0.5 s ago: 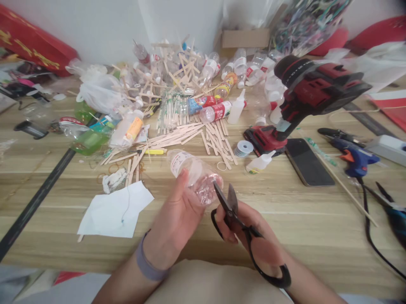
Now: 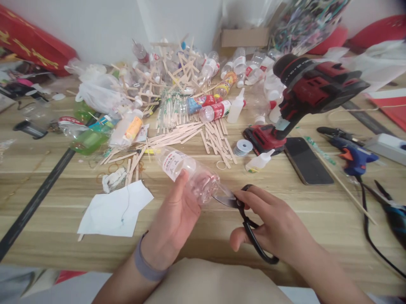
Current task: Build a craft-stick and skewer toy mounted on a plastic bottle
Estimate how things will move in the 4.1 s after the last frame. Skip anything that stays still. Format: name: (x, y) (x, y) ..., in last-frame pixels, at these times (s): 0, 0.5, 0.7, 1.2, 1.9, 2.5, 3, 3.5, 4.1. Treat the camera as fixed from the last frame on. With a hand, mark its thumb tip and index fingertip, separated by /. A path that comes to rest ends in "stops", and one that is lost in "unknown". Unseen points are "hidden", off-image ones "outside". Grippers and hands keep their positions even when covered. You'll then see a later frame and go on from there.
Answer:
clear plastic bottle with red and white label: (188, 173) (188, 173) (188, 171) (191, 170) (190, 168) (186, 166) (189, 165) (189, 166) (197, 167)
large black-handled scissors: (240, 207) (247, 219) (242, 213) (235, 210) (227, 221) (229, 216) (231, 216) (231, 218) (236, 223)
left hand: (187, 167)/(204, 170) (189, 169)/(204, 170) (188, 167)/(204, 167) (190, 165)/(200, 166) (190, 165)/(200, 169) (192, 164)/(196, 167) (192, 163)/(199, 166) (193, 164)/(198, 165) (199, 168)/(208, 171)
right hand: (223, 234)/(229, 203) (249, 266)/(231, 221) (298, 232)/(226, 223) (287, 220)/(220, 219) (261, 226)/(215, 235) (253, 196)/(222, 237) (243, 188)/(226, 238) (241, 189)/(227, 241) (240, 189)/(236, 249)

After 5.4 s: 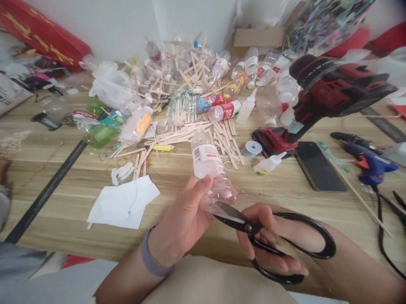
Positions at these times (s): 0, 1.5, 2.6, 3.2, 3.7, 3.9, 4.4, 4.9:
clear plastic bottle with red and white label: (211, 171) (209, 172) (204, 167) (209, 170) (207, 172) (208, 173) (206, 173) (202, 172)
left hand: (214, 172)/(219, 174) (212, 171)/(216, 172) (208, 167)/(213, 167) (215, 172)/(219, 175) (219, 176)/(217, 177) (218, 177)/(218, 178) (211, 171)/(212, 171) (213, 174)/(209, 170)
right hand: (257, 202)/(247, 252) (264, 202)/(252, 255) (252, 195)/(249, 257) (255, 202)/(249, 262) unknown

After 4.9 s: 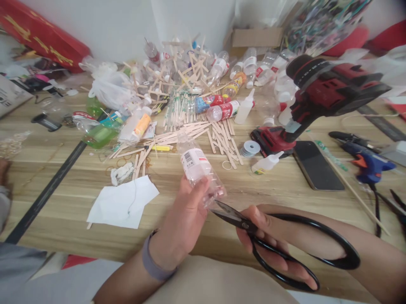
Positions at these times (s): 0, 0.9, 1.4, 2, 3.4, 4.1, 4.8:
clear plastic bottle with red and white label: (200, 171) (203, 169) (209, 169) (208, 172) (199, 172) (195, 171) (196, 166)
large black-handled scissors: (250, 226) (242, 234) (242, 236) (243, 236) (252, 224) (247, 226) (248, 234)
left hand: (210, 173)/(207, 170) (201, 173)/(214, 173) (207, 174)/(221, 174) (205, 173)/(222, 175) (195, 166)/(206, 169) (198, 167)/(205, 166) (207, 173)/(203, 165)
right hand: (243, 205)/(246, 251) (232, 203)/(242, 254) (235, 206)/(257, 262) (240, 200)/(252, 263) (255, 225)/(241, 247) (232, 239)/(232, 237) (253, 211)/(233, 259)

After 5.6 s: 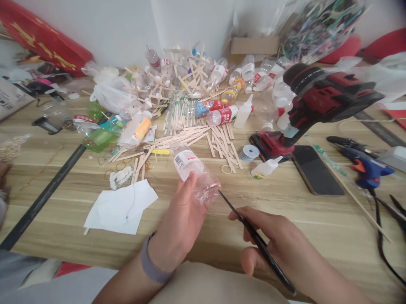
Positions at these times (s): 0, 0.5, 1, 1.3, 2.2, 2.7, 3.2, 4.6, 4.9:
large black-handled scissors: (247, 225) (239, 214) (245, 211) (240, 216) (242, 215) (247, 221) (236, 218) (241, 226) (242, 226)
left hand: (194, 169)/(201, 167) (201, 169)/(204, 169) (204, 178)/(198, 169) (207, 180)/(201, 171) (204, 175)/(209, 174) (208, 178)/(210, 170) (201, 172)/(209, 173) (195, 166)/(207, 165) (200, 168)/(211, 168)
right hand: (226, 250)/(231, 225) (225, 236)/(238, 213) (232, 227)/(242, 199) (222, 244)/(235, 214) (223, 241)/(235, 210) (289, 209)/(234, 239) (216, 243)/(226, 217) (257, 229)/(220, 237) (257, 230)/(221, 239)

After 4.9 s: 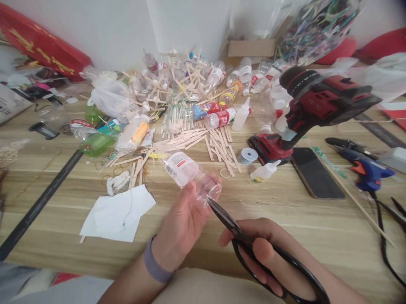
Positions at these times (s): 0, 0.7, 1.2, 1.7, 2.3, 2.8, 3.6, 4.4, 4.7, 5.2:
clear plastic bottle with red and white label: (191, 176) (182, 175) (184, 177) (187, 179) (190, 178) (194, 178) (192, 180) (193, 181) stops
large black-handled scissors: (240, 235) (245, 229) (242, 227) (242, 214) (246, 214) (246, 221) (244, 237) (279, 213) (240, 209) (246, 202)
left hand: (197, 174)/(207, 174) (198, 181)/(197, 173) (190, 175)/(197, 174) (193, 176)/(201, 176) (197, 180)/(201, 177) (195, 178)/(207, 178) (190, 177)/(205, 175) (190, 176)/(202, 176) (179, 175)/(203, 177) (188, 178)/(199, 178)
right hand: (254, 242)/(218, 248) (256, 210)/(227, 240) (222, 262)/(227, 217) (233, 235)/(238, 202) (238, 240)/(233, 205) unknown

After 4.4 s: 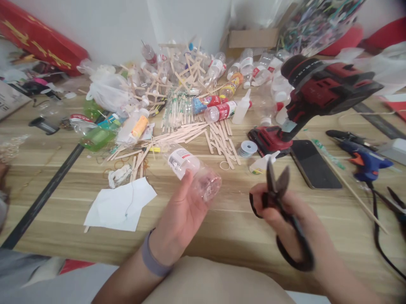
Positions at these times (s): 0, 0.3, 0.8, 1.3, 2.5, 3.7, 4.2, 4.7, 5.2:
large black-handled scissors: (275, 199) (238, 197) (244, 191) (246, 189) (249, 191) (237, 193) (234, 195) (236, 206) (235, 205)
left hand: (189, 167)/(201, 167) (179, 166)/(202, 168) (187, 169)/(198, 168) stops
right hand: (261, 204)/(249, 196) (222, 204)/(229, 184) (238, 193)/(235, 177) (238, 191)/(239, 177) (235, 199)/(244, 182) (222, 203)/(231, 188) (220, 208)/(229, 191) (219, 214)/(224, 202) (217, 207)/(222, 202)

